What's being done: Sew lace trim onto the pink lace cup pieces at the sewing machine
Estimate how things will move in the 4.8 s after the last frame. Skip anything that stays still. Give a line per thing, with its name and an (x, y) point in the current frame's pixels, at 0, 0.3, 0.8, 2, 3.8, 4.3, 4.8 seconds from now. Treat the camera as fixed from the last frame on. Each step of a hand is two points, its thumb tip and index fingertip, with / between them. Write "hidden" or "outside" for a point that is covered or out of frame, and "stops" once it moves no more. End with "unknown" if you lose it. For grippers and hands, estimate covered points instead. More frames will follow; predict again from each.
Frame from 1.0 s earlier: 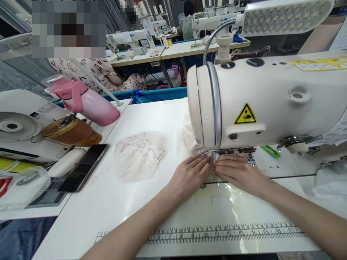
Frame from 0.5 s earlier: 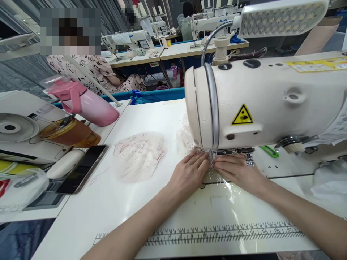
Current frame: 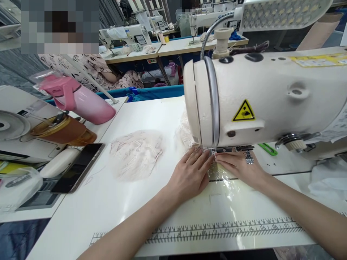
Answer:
pink lace cup piece: (137, 155) (137, 155) (137, 155) (137, 155) (132, 155) (133, 158) (21, 167)
left hand: (208, 171)/(215, 157) (210, 171)/(215, 158) (209, 169)/(215, 156) (209, 167)/(211, 153) (148, 168)/(151, 172) (137, 160)/(134, 164) (2, 156)/outside
right hand: (221, 159)/(214, 160) (222, 157)/(214, 157) (221, 160)/(212, 152) (219, 163)/(212, 155) unknown

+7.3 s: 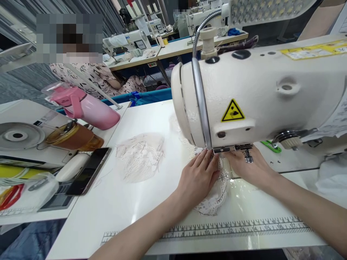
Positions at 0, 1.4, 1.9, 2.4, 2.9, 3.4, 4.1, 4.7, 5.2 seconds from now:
pink lace cup piece: (209, 185) (207, 165) (203, 163) (204, 162) (202, 160) (201, 158) (202, 157) (202, 156) (200, 153)
left hand: (219, 170)/(218, 155) (213, 176)/(217, 179) (213, 182)/(219, 177) (215, 181)/(221, 176) (207, 179)/(214, 177) (199, 173)/(208, 169) (206, 171)/(215, 159) (212, 171)/(217, 158) (209, 170)/(216, 166)
right hand: (234, 156)/(215, 148) (227, 175)/(222, 172) (224, 175)/(220, 176) (225, 170)/(221, 172) (223, 173)/(219, 174) (221, 169)/(214, 173) unknown

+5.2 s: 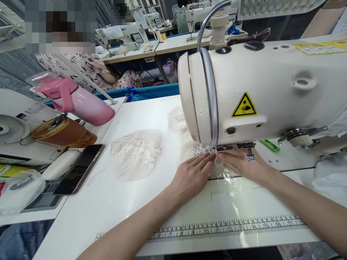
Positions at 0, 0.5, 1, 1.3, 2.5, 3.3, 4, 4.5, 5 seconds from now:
pink lace cup piece: (200, 152) (197, 149) (196, 149) (196, 147) (197, 149) (195, 146) stops
left hand: (209, 169)/(216, 165) (207, 169)/(211, 163) (209, 171)/(213, 156) (208, 170)/(214, 156) (210, 172)/(216, 159) (207, 168)/(214, 158) (208, 166)/(213, 155) (211, 166)/(214, 155) (211, 164)/(213, 152)
right hand: (226, 156)/(219, 161) (222, 164)/(215, 165) (222, 164)/(215, 165) (223, 164)/(215, 165) (228, 158)/(216, 159) (222, 164)/(214, 164) (224, 161)/(212, 160) (223, 156)/(215, 154) (228, 156)/(216, 149)

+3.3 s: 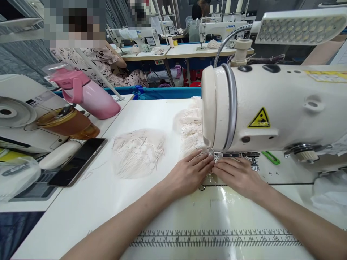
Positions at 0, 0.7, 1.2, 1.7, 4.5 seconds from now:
pink lace cup piece: (139, 153) (139, 153) (139, 153) (139, 153) (133, 159)
left hand: (209, 173)/(216, 164) (210, 171)/(215, 161) (213, 171)/(216, 161) (213, 169)/(216, 158) (133, 154)/(138, 156)
right hand: (224, 171)/(215, 170) (225, 168)/(214, 166) (225, 163)/(217, 160) (230, 163)/(218, 156) (233, 159)/(224, 158)

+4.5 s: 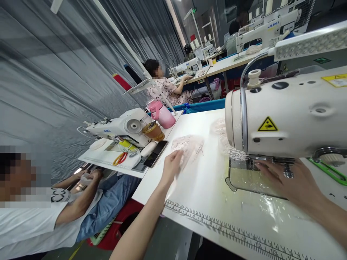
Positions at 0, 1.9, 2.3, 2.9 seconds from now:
pink lace cup piece: (183, 154) (237, 174) stops
left hand: (183, 149)/(186, 152) (250, 175)/(253, 163) (250, 174)/(254, 162) (222, 193)/(230, 190)

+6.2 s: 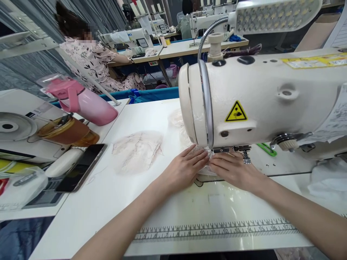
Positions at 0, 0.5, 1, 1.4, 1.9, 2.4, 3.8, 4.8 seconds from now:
pink lace cup piece: (200, 156) (197, 151) (197, 150) (196, 147) (196, 147) (196, 146) (195, 153) (197, 154)
left hand: (197, 167)/(211, 160) (204, 171)/(210, 157) (209, 171)/(212, 158) (209, 170)/(212, 158) (207, 168)/(212, 166) (204, 167)/(208, 167) (207, 178)/(205, 182) (206, 177)/(214, 158)
right hand: (222, 166)/(212, 169) (221, 167)/(214, 169) (221, 163)/(218, 161) (222, 163)/(218, 160) (222, 160)/(214, 160) (222, 162)/(214, 163) (218, 177)/(212, 183) (218, 175)/(213, 180)

